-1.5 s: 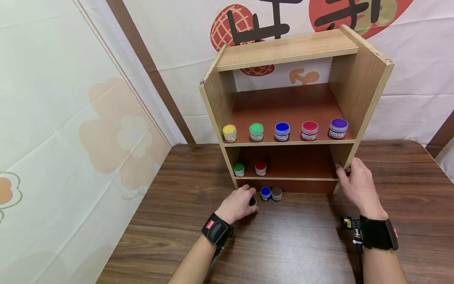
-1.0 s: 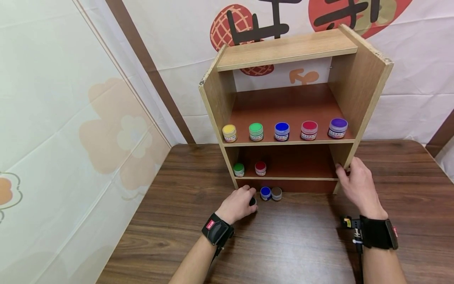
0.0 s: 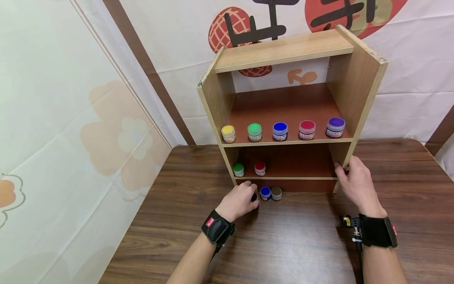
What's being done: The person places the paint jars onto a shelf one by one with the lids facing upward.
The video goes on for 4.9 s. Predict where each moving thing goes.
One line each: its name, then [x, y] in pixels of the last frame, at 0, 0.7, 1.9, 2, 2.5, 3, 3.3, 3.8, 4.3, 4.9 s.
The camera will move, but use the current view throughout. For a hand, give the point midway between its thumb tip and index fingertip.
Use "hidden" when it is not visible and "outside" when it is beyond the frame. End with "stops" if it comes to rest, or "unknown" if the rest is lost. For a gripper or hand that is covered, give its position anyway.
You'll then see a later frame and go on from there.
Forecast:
black-lidded paint jar: [254, 197] [267, 187] [284, 169] [285, 169] hidden hidden hidden [282, 168] stops
left hand: [247, 197] [259, 188] [274, 172] [275, 170] [276, 168] [276, 168] [277, 168] [275, 165] [268, 175] [255, 189]

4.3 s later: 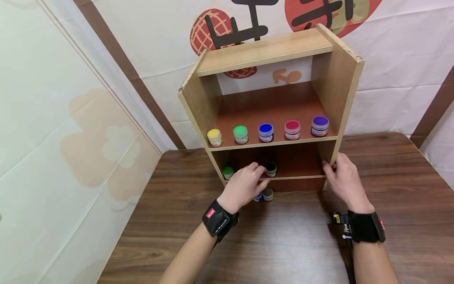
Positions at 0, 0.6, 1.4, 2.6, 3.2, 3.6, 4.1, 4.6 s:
dark blue paint jar: [258, 196] [258, 196] [258, 196] [256, 199] [256, 200] [257, 199] [260, 196] [273, 193]
left hand: [257, 177] [246, 192] [252, 195] [249, 199] [249, 199] [249, 198] [252, 195] [264, 191]

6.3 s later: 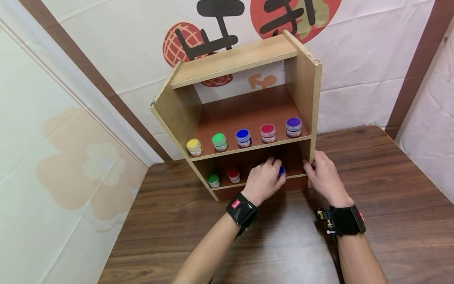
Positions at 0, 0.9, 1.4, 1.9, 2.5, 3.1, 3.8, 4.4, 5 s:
gray-brown paint jar: [255, 197] [255, 197] [255, 197] [255, 197] [255, 197] [257, 199] [260, 202] [264, 206] [264, 206]
left hand: [272, 171] [272, 169] [272, 169] [267, 167] [247, 188] [248, 197] [251, 201] [254, 204] [253, 204]

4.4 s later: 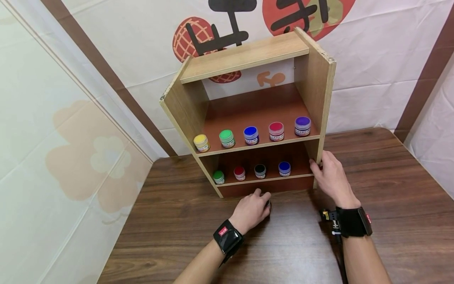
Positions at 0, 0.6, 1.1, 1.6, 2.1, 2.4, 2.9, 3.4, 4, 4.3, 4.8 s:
gray-brown paint jar: [268, 205] [268, 204] [269, 204] [276, 201] [289, 193] [297, 185] [308, 173] [311, 167] hidden hidden hidden
left hand: [258, 203] [258, 202] [259, 202] [266, 198] [280, 190] [288, 184] [298, 172] [300, 166] stops
right hand: [304, 156] [304, 157] [304, 157] [303, 158] [303, 156] [308, 156] [318, 156] [323, 156] stops

